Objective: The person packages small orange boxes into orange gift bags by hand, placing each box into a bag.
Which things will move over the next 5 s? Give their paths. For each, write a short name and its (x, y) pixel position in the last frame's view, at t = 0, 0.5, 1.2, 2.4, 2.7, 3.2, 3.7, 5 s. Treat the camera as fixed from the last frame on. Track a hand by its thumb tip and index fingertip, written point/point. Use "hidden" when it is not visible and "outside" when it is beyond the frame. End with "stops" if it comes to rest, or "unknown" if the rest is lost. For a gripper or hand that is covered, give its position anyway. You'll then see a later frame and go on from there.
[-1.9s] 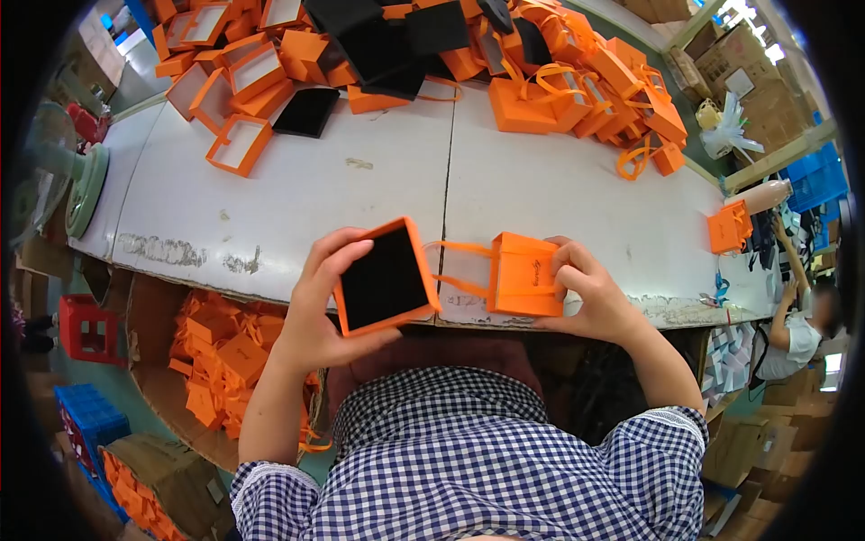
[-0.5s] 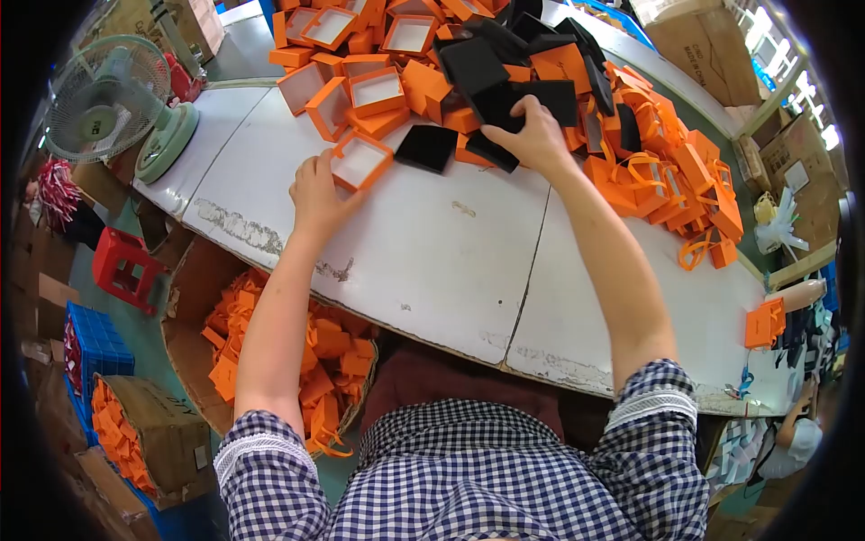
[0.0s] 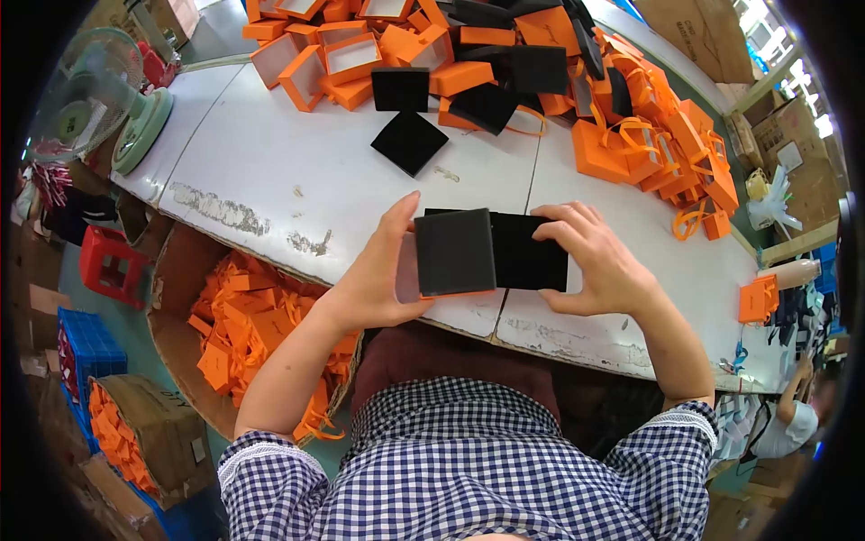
orange box tray: (435, 268) (467, 270) (463, 265) (429, 259) (430, 267) (428, 269) (475, 336) hidden
orange box tray: (303, 77) (303, 77) (303, 77) (303, 77) (303, 77) (303, 77) (303, 77) (272, 124)
black foam insert: (459, 216) (459, 270) (462, 265) (426, 257) (425, 262) (406, 264) (464, 334) hidden
black foam insert: (454, 252) (468, 264) (525, 177) (494, 142) (494, 142) (494, 142) (494, 142) (483, 243)
black foam insert: (528, 252) (560, 246) (578, 231) stops
orange gift bag sleeve: (599, 151) (599, 151) (599, 151) (547, 305) (546, 312) (551, 306) (539, 329) hidden
left hand: (429, 298)/(416, 199) (468, 305)/(452, 204) (466, 305)/(451, 208) (419, 313)/(433, 279) (415, 318)/(429, 232) (403, 318)/(390, 237) (439, 376)/(462, 300) (275, 159)/(244, 121)
right hand: (548, 289)/(544, 238) (544, 276)/(558, 216) (548, 200)/(556, 192) (553, 344)/(561, 289) (505, 274)/(511, 262) (554, 348)/(584, 319) (545, 376)/(572, 335) (488, 287)/(490, 227)

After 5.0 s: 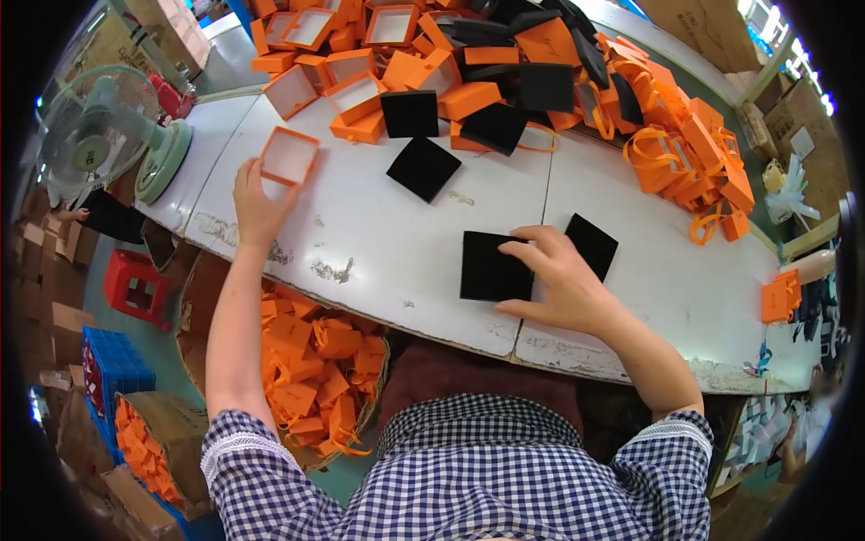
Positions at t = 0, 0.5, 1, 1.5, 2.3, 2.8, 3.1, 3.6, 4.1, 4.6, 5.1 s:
orange box tray: (289, 157) (471, 311) (521, 302) (501, 294) (397, 306) (422, 293) (406, 276) (410, 297) (445, 341) (427, 360) hidden
black foam insert: (496, 266) (489, 306) (513, 302) (497, 293) (402, 302) (430, 289) (411, 273) (414, 294) (449, 339) hidden hidden
orange gift bag sleeve: (653, 161) (653, 161) (653, 161) (650, 162) (504, 256) (516, 255) (509, 252) (528, 270) (524, 325) (445, 357) hidden
left hand: (295, 189)/(261, 155) (450, 348)/(460, 262) (488, 355)/(505, 319) (482, 338)/(504, 318) (399, 347)/(404, 257) (430, 336)/(421, 263) (376, 305)/(409, 281) (427, 335)/(400, 299) (450, 383)/(438, 311) (456, 423)/(401, 300) (370, 146)/(345, 105)
right hand: (503, 308)/(504, 250) (504, 344)/(490, 295) (564, 266)/(574, 226) (649, 175)/(666, 160) (498, 297)/(469, 214) (477, 232)/(484, 213) (500, 201)/(501, 207) (542, 315)/(564, 277) (538, 372)/(562, 326) (460, 400)/(463, 348) (493, 159)/(513, 125)

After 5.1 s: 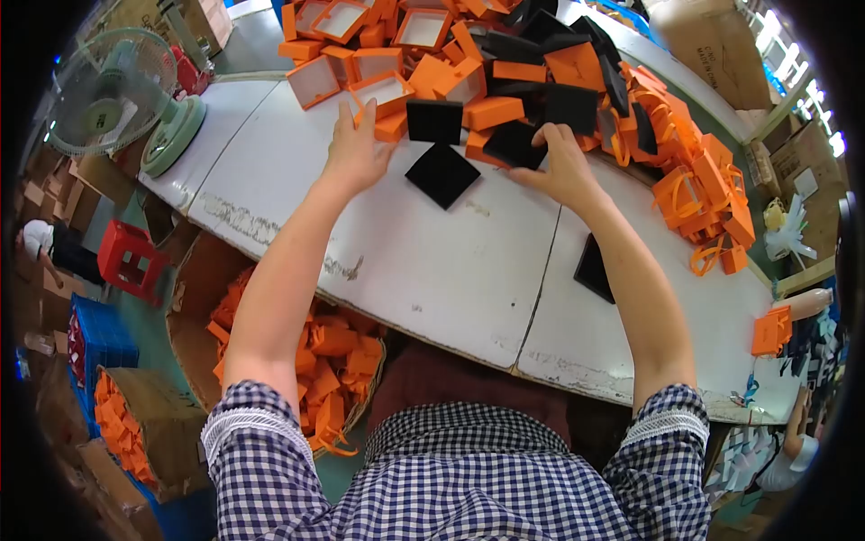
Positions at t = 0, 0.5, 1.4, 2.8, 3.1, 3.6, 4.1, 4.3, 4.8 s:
orange box tray: (381, 95) (463, 290) (506, 313) (427, 305) (426, 296) (453, 336) hidden hidden hidden
orange box tray: (388, 126) (388, 126) (388, 126) (388, 126) (388, 126) (388, 126) (388, 126) (388, 126) (432, 230)
black foam insert: (516, 145) (540, 271) (505, 313) (427, 305) (425, 296) (441, 336) hidden hidden hidden
orange gift bag sleeve: (482, 149) (482, 149) (494, 144) (542, 274) (540, 276) (498, 333) hidden hidden hidden
left hand: (392, 146)/(371, 102) (447, 331)/(454, 271) (489, 351)/(514, 330) (424, 340)/(434, 282) (429, 354)/(425, 263) (474, 395)/(459, 262) (314, 332)/(266, 223) (386, 174)/(353, 114) (385, 186)/(426, 216)
right hand: (513, 174)/(535, 142) (545, 319)/(558, 260) (497, 164)/(515, 134) (532, 262)/(536, 257) (555, 314)/(569, 274) (504, 385)/(527, 324) (593, 312)/(608, 228) (593, 308)/(607, 247) (585, 306)/(601, 241)

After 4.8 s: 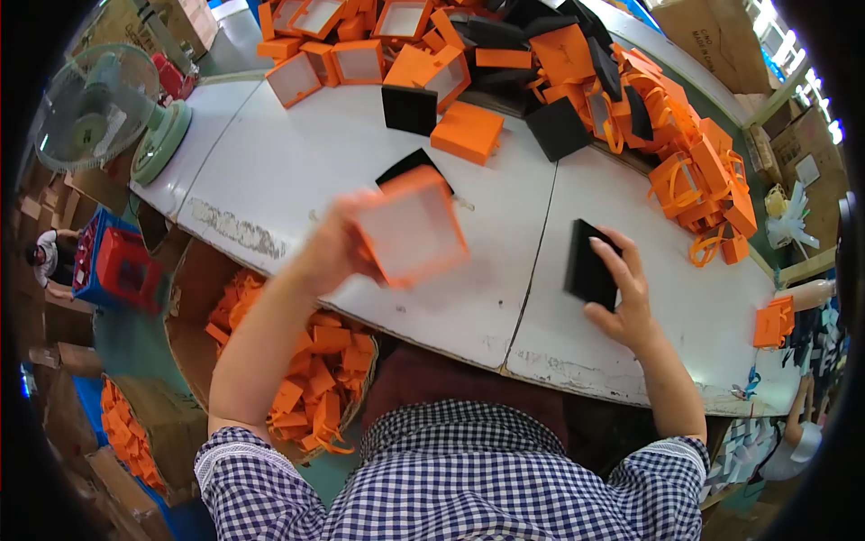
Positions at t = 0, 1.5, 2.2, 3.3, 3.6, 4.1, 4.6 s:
orange box tray: (409, 230) (474, 318) (444, 306) (489, 371) hidden hidden hidden
orange box tray: (468, 133) (468, 133) (468, 133) (468, 133) (468, 133) (478, 137) (461, 161)
black foam insert: (595, 265) (489, 321) (453, 310) hidden hidden hidden hidden
black foam insert: (412, 170) (412, 170) (412, 170) (412, 170) (412, 170) (502, 248) (565, 254)
black foam insert: (409, 110) (409, 110) (409, 110) (409, 110) (409, 110) (465, 218) (505, 241)
orange gift bag sleeve: (676, 183) (622, 297) (574, 345) (500, 369) (302, 349) hidden hidden
left hand: (358, 187)/(405, 215) (461, 354)/(489, 337) (429, 340)/(436, 293) (491, 436)/(494, 295) (320, 384)/(260, 254) (485, 179)/(483, 133) (489, 285)/(507, 214)
right hand: (575, 304)/(592, 235) (644, 280)/(628, 266) (547, 368)/(552, 313) (488, 409)/(507, 364) (445, 283)/(462, 192) (499, 277)/(509, 241) (560, 282)/(573, 250)

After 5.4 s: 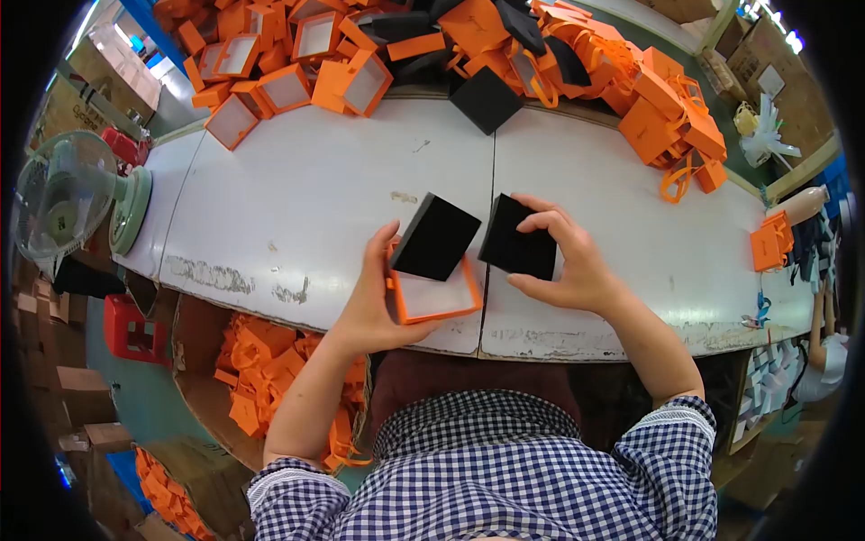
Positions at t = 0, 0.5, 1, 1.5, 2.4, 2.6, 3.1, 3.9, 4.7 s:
orange box tray: (435, 287) (470, 295) (465, 297) (478, 293) (436, 292) (400, 296) (372, 294) (367, 293) (425, 335)
black foam insert: (519, 238) (536, 192) (536, 192) (536, 192) (536, 192) (502, 188) (428, 176) stops
black foam insert: (435, 237) (471, 239) (465, 297) (477, 293) (436, 293) (398, 296) (373, 295) (367, 294) (426, 336)
orange gift bag sleeve: (646, 131) (646, 131) (646, 131) (646, 131) (622, 82) (537, 257) (511, 270) (505, 266) (515, 312)
orange gift bag sleeve: hidden hidden hidden hidden hidden (548, 180) (506, 177) stops
left hand: (429, 321)/(400, 225) (459, 330)/(457, 244) (459, 336)/(432, 233) (468, 332)/(491, 305) (426, 336)/(424, 312) (401, 332)/(383, 304) (381, 323)/(353, 278) (378, 321)/(346, 278) (440, 384)/(406, 278)
right hand: (514, 281)/(524, 234) (480, 281)/(481, 223) (466, 359)/(450, 280) (639, 135)/(672, 105) (621, 114)/(632, 68) (547, 293)/(542, 244) (468, 261)/(461, 233) (517, 268)/(529, 250) (536, 362)/(551, 312)

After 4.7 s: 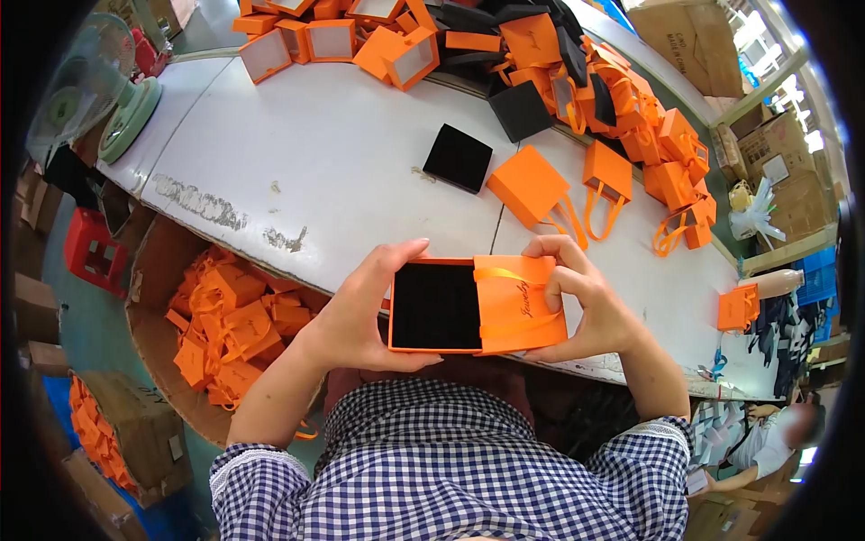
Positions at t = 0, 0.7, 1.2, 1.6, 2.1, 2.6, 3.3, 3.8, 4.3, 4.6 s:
orange box tray: (412, 58) (412, 58) (417, 109) (444, 285) (459, 290) (411, 278) (391, 275) (449, 306) hidden hidden
black foam insert: (458, 158) (450, 164) (505, 259) (458, 282) (458, 290) (409, 278) (392, 275) (450, 307) hidden hidden
orange gift bag sleeve: (527, 185) (527, 185) (527, 185) (527, 185) (535, 184) (527, 266) (539, 269) (525, 304) (336, 317) hidden
left hand: (431, 361)/(430, 245) (327, 233)/(318, 153) (390, 155)/(392, 96) (443, 328)/(431, 245) (454, 332)/(484, 311) (405, 319)/(426, 290) (389, 311)/(389, 260) (440, 356)/(449, 245) (336, 379)/(314, 253) (361, 168)/(325, 91)
right hand: (528, 355)/(554, 308) (446, 205)/(458, 142) (498, 308)/(513, 241) (460, 326)/(447, 267) (545, 217)/(554, 164) (513, 276)/(513, 202) (517, 257)/(527, 240) (538, 348)/(560, 304) (471, 319)/(478, 229) (505, 135)/(531, 103)

